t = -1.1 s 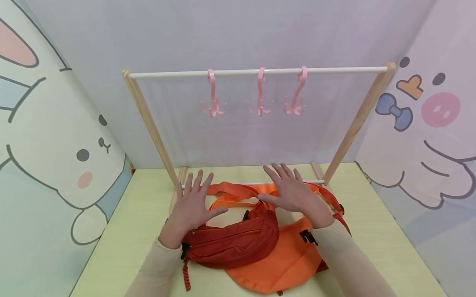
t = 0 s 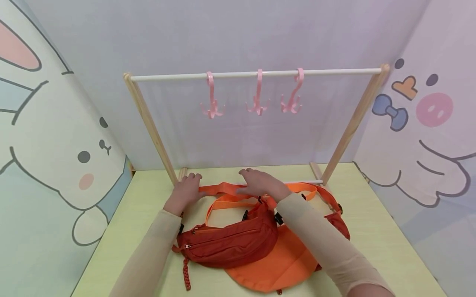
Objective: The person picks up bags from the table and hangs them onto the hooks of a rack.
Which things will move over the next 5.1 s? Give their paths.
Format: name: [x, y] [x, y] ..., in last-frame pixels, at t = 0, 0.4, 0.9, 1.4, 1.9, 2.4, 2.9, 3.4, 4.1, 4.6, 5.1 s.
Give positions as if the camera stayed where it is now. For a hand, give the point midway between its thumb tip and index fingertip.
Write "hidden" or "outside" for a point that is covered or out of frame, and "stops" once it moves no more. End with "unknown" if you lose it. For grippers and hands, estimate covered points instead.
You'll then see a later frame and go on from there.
dark red waist bag: [229, 243] [229, 243] [228, 244] [228, 244] [228, 244] [229, 244] [230, 245] [230, 240] [245, 210] [235, 196] [230, 189]
left hand: [203, 188] [199, 192] [198, 194] [194, 186] [191, 169] [198, 161] [200, 156] [195, 152] [193, 149] [198, 119] [188, 99]
right hand: [237, 184] [238, 189] [244, 196] [249, 193] [246, 184] [225, 185] [221, 170] [241, 161] [249, 141] [241, 120] [230, 114]

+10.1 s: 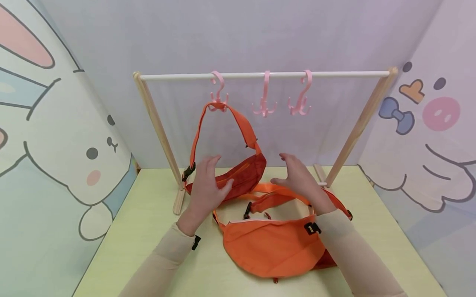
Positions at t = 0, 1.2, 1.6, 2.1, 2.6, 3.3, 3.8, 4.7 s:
bright orange waist bag: [274, 247] [274, 247] [274, 248] [274, 248] [274, 248] [274, 251] [274, 253] [274, 258]
left hand: [225, 169] [254, 204] [254, 206] [255, 206] [254, 206] [251, 209] [249, 206] [239, 173]
right hand: [277, 168] [270, 190] [270, 194] [269, 203] [271, 209] [279, 204] [287, 192] [283, 170]

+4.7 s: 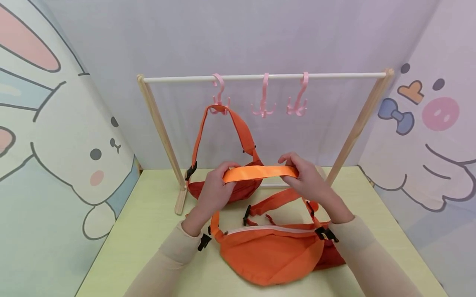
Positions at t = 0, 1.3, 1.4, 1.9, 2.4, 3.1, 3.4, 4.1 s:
bright orange waist bag: [272, 254] [264, 217] [264, 211] [264, 200] [263, 194] stops
left hand: [239, 173] [230, 141] [229, 133] [233, 119] [240, 113] [240, 99] [242, 99] [245, 115]
right hand: [282, 170] [289, 138] [289, 133] [280, 116] [278, 107] [279, 107] [278, 110] [278, 116]

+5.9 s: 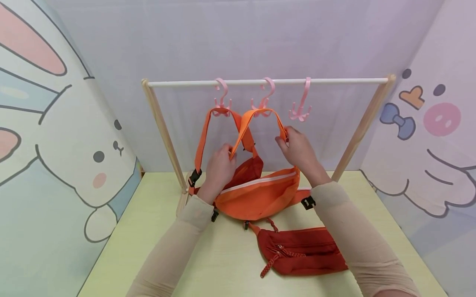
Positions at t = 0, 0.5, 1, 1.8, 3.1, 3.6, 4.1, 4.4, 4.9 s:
left hand: [235, 154] [235, 161] [234, 162] [233, 170] [260, 196] [273, 206] [274, 210] stops
right hand: [280, 138] [280, 144] [284, 150] [295, 163] [306, 187] [306, 192] [303, 196] [296, 203] [295, 216]

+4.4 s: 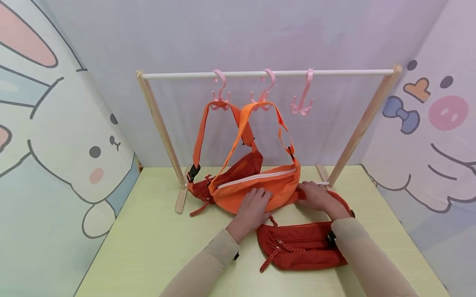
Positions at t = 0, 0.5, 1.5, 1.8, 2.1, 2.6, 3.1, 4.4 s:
dark red waist bag: [303, 246] [303, 246] [306, 256] [307, 256] [306, 256] [301, 255] [299, 255] [281, 229]
left hand: [273, 207] [273, 206] [268, 199] [281, 202] [300, 215] [292, 205] [285, 193] [269, 169]
right hand: [296, 199] [295, 212] [311, 224] [311, 218] [305, 211] [298, 201] [285, 193] [303, 171]

